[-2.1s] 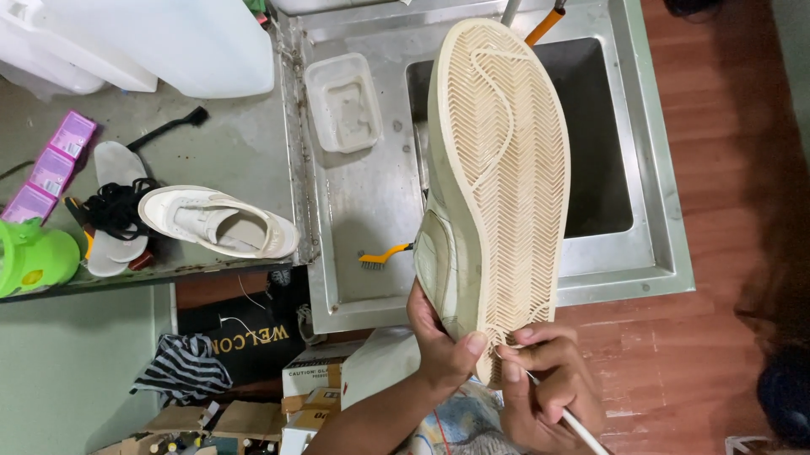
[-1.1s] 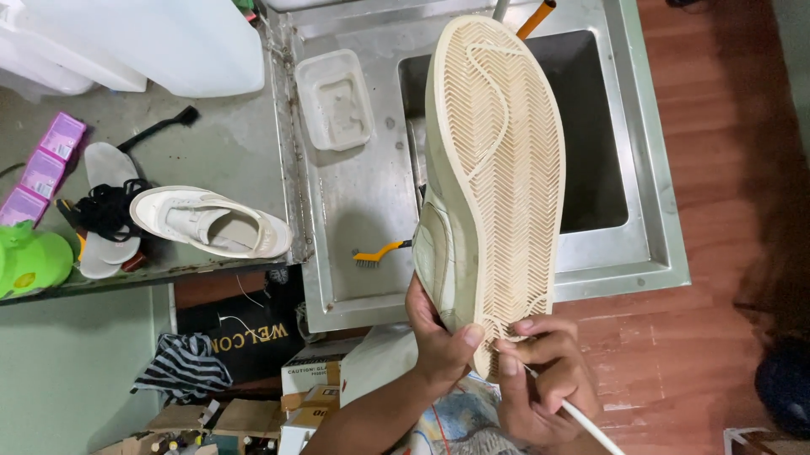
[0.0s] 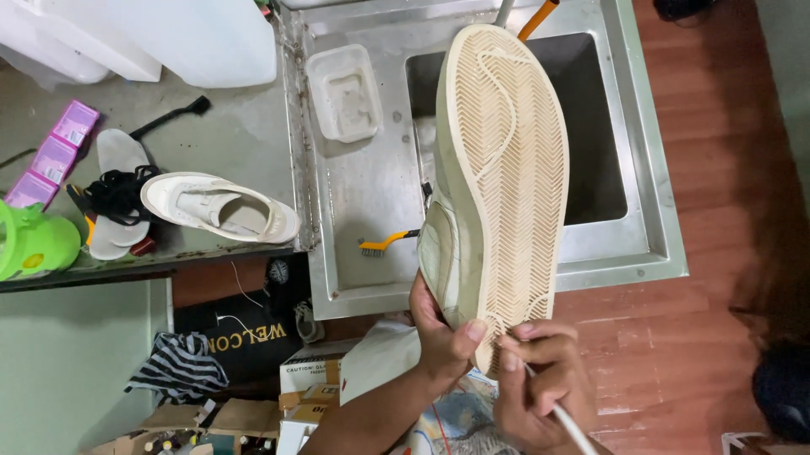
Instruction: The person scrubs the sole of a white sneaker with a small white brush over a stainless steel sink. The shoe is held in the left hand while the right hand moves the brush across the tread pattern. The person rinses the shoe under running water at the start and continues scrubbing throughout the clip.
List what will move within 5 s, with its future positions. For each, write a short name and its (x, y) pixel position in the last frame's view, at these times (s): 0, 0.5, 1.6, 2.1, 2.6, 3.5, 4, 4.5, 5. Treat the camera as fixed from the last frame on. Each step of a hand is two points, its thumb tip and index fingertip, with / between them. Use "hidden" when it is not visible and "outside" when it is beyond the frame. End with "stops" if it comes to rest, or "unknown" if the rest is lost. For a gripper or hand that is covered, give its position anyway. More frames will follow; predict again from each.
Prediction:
white sneaker with cream herringbone sole: (500, 196) (496, 202) (603, 124) (578, 127) (566, 134) (569, 141) (564, 142) (568, 142) (547, 144)
thin white cleaning brush: (563, 415) (638, 391) outside (762, 261) (781, 271) (754, 278) (741, 293) (746, 287) (735, 285)
left hand: (478, 320)/(451, 251) (475, 310)/(455, 246) (598, 243)/(549, 186) (617, 254)/(536, 199) (613, 273)/(523, 213) (591, 249)/(529, 207) (585, 255)/(530, 215) (592, 253)/(535, 208) (580, 257)/(522, 219)
right hand: (513, 351)/(523, 395) (579, 332)/(596, 382) (712, 238)/(775, 252) (669, 252)/(729, 278) (681, 246)/(743, 288) (656, 252)/(717, 289) (650, 262)/(703, 298) (651, 253)/(709, 293) (638, 263)/(702, 295)

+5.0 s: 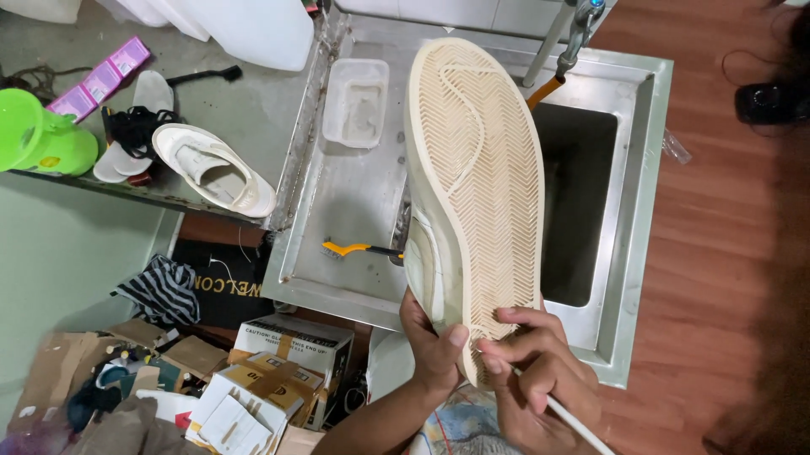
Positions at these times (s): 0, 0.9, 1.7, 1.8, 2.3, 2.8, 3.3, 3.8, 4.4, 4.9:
thin white cleaning brush: (559, 409) (576, 396) (574, 399) (572, 401) (577, 401) (573, 393) (574, 393) (570, 391) stops
left hand: (461, 327)/(442, 272) (463, 318)/(446, 258) (465, 318)/(452, 255) (463, 316)/(452, 253) (469, 317)/(457, 260) (462, 304)/(454, 251) (468, 306)/(460, 252) stops
right hand: (489, 354)/(530, 407) (507, 339)/(538, 388) (505, 342)/(539, 389) (505, 344)/(539, 391) (510, 339)/(544, 389) (507, 334)/(536, 380) (508, 331)/(538, 380) (504, 330)/(536, 378) (508, 330)/(536, 381) (503, 324)/(531, 379)

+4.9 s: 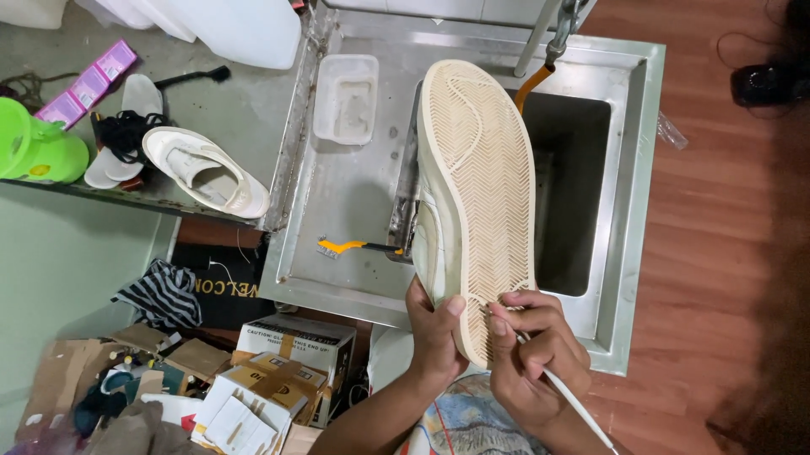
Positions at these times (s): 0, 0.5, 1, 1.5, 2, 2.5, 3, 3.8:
thin white cleaning brush: (559, 384) (559, 383) (576, 376) (583, 374) (558, 399) (580, 390) (568, 391) (568, 367)
left hand: (463, 298)/(452, 250) (462, 298)/(453, 248) (461, 301)/(442, 254) (461, 304)/(447, 255) (465, 311)/(446, 256) (471, 316)/(445, 258) (467, 312)/(448, 258) (459, 303)/(440, 255)
right hand: (497, 318)/(526, 373) (499, 322)/(523, 371) (499, 318)/(531, 368) (506, 325)/(539, 370) (492, 340)/(522, 388) (508, 330)/(542, 383) (499, 334)/(530, 381) (487, 317)/(509, 356)

